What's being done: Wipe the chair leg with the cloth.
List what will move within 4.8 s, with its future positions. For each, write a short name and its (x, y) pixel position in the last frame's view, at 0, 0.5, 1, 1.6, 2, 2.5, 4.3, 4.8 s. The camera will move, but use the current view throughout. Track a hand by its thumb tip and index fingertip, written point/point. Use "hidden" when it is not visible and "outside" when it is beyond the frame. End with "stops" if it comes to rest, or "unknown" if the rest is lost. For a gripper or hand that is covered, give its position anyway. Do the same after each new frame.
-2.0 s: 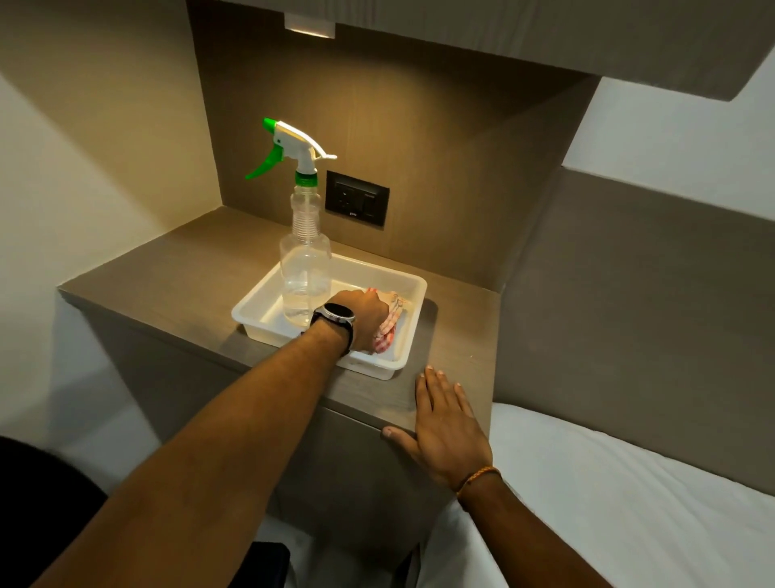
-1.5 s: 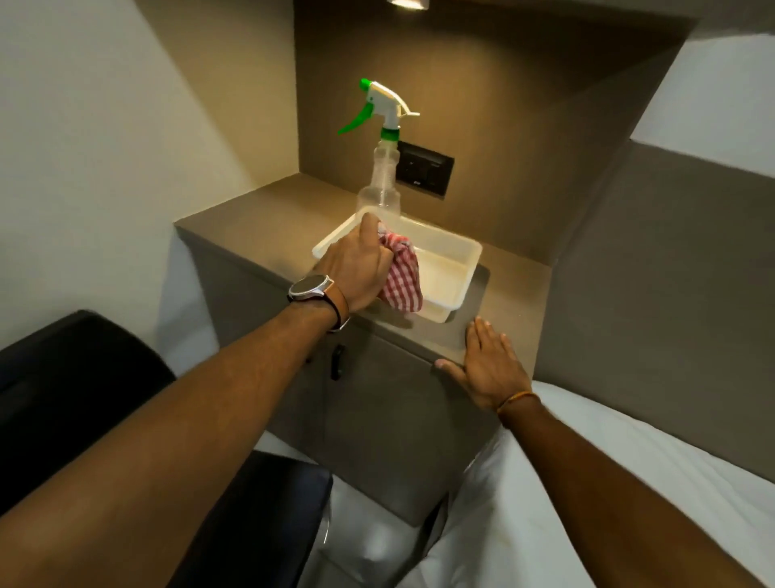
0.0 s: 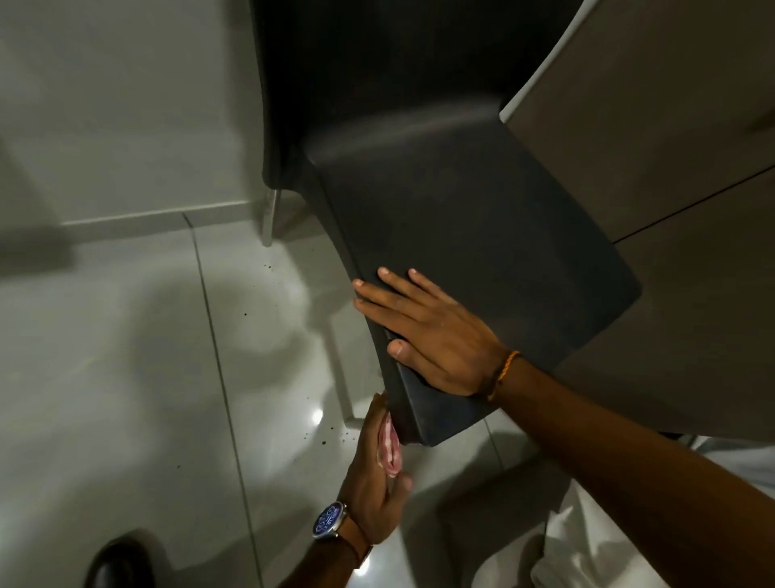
red and white checkered cloth: (390, 446) (375, 428) (365, 415) (366, 418) (388, 436) (365, 414) hidden (360, 415)

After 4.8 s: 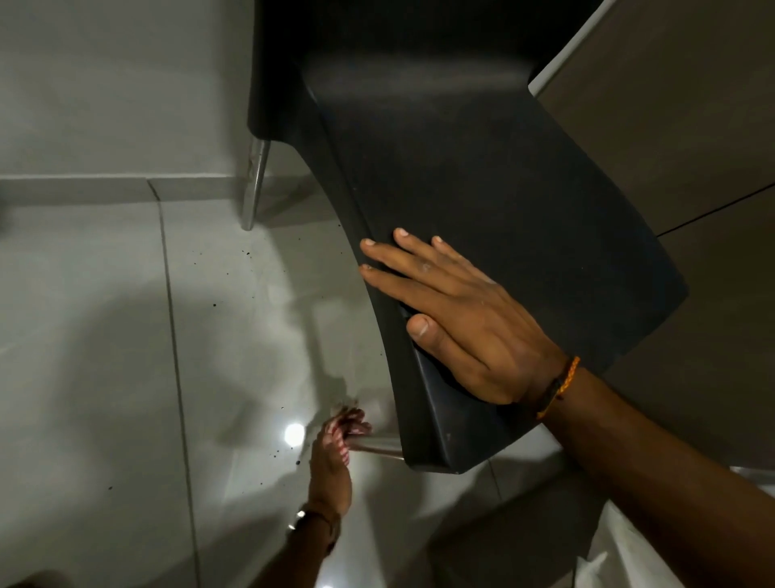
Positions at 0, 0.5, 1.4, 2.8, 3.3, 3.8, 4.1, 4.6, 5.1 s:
red and white checkered cloth: (345, 429) (384, 444) hidden (253, 135) (251, 130) (249, 126) (246, 196) (251, 144) (252, 172)
left hand: (336, 428)/(358, 414) (414, 531)/(439, 520) unknown
right hand: (407, 310)/(369, 265) (407, 312)/(370, 265) (405, 313)/(367, 268) (326, 167)/(303, 151) unknown

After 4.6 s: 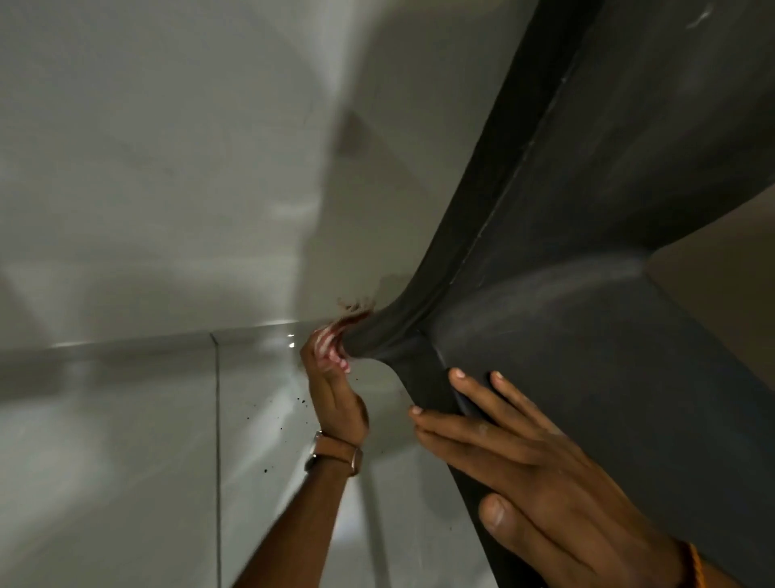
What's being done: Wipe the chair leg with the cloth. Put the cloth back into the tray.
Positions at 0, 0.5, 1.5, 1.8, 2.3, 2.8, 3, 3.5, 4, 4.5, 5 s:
red and white checkered cloth: (335, 341) (325, 345) (343, 328) (309, 348) (337, 329) (303, 354) (308, 353) (329, 376) hidden hidden hidden
left hand: (326, 352)/(332, 320) (315, 349)/(332, 348) (332, 339)/(339, 327) (303, 364)/(303, 356) (322, 355)/(327, 333) (307, 372)/(307, 364) (306, 366)/(310, 354) (302, 404)/(323, 369) unknown
right hand: (474, 481)/(417, 422) (476, 477)/(420, 418) (473, 478)/(424, 413) (484, 472)/(424, 412) (478, 475)/(422, 415) (474, 479)/(421, 414) (477, 480)/(425, 414) (466, 503)/(435, 415) unknown

